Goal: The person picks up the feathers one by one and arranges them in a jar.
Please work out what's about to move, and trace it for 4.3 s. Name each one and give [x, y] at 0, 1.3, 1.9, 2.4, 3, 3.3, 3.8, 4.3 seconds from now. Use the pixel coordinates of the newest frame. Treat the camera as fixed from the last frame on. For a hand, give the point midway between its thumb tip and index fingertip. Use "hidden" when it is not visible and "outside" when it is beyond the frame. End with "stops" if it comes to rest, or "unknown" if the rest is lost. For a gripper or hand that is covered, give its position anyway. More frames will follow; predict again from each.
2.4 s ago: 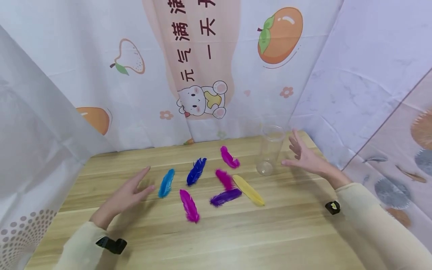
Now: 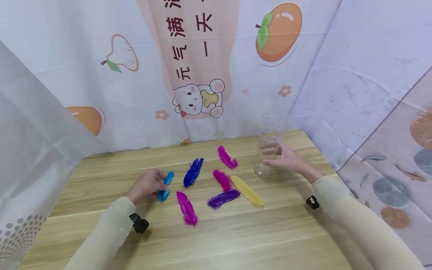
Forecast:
left hand: [163, 186] [163, 188] [161, 189] [163, 189] [165, 185] [166, 181] [168, 180] [171, 176]

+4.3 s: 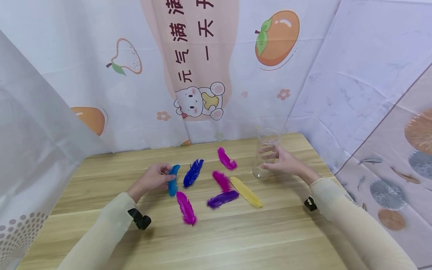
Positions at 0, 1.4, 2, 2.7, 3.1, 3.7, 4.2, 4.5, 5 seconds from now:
light blue feather: [173, 181] [190, 176] [208, 178] [222, 177] [229, 168] [246, 158] [259, 149] [260, 135] [264, 121]
long magenta feather: [186, 208] [193, 208] [201, 211] [209, 217] stops
left hand: [171, 176] [187, 171] [204, 173] [219, 170] [228, 163] [244, 151] [256, 139] [255, 126] [258, 116]

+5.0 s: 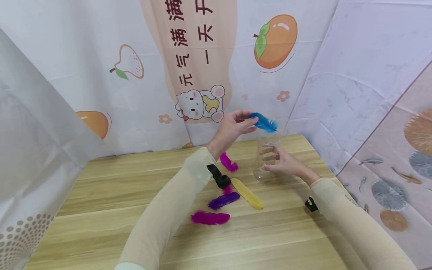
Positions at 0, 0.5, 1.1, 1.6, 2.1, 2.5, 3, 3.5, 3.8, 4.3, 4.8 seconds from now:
light blue feather: [264, 122] [263, 127] [265, 131] [266, 133] [268, 137] [267, 138] [261, 167] stops
left hand: [257, 118] [260, 117] [263, 121] [264, 123] [267, 126] [267, 127] [267, 127] [257, 134] [246, 152] [234, 179] [221, 203]

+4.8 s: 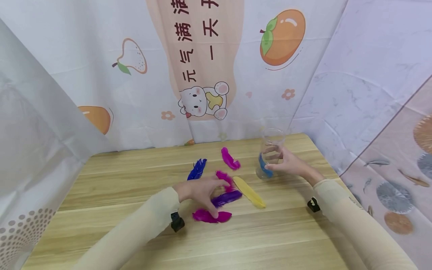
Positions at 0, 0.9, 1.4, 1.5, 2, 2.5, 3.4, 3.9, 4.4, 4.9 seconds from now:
long magenta feather: [212, 217] [211, 213] [211, 213] [211, 213] [212, 215] [212, 215] [210, 216] [209, 207] [209, 202] [210, 200]
purple feather: [227, 198] [227, 198] [227, 198] [227, 198] [227, 198] [227, 198] [230, 228] [228, 220] stops
left hand: [223, 202] [205, 212] [202, 217] [202, 217] [199, 218] [211, 214] [209, 217] [209, 208] [210, 202] [211, 202]

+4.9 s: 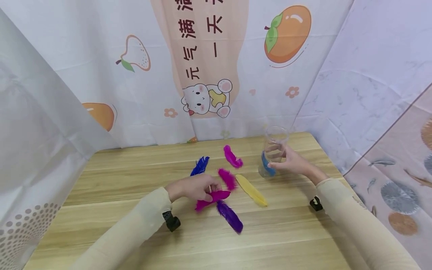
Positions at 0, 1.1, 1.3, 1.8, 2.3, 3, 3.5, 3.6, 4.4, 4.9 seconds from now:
long magenta feather: [213, 198] [224, 196] [224, 195] [227, 191] [231, 188] [239, 181] [246, 176] [249, 175] [258, 162] [263, 155]
left hand: [214, 200] [225, 198] [225, 196] [231, 191] [235, 189] [243, 180] [250, 174] [252, 172] [261, 158] [264, 149]

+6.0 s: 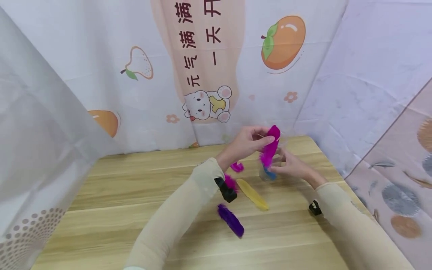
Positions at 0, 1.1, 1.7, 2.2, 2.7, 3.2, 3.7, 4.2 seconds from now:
long magenta feather: [271, 146] [277, 136] [274, 118] [279, 131] [279, 138] [281, 139] [280, 141] [271, 165]
left hand: [276, 138] [279, 126] [273, 108] [280, 122] [281, 130] [280, 131] [280, 128] [280, 126]

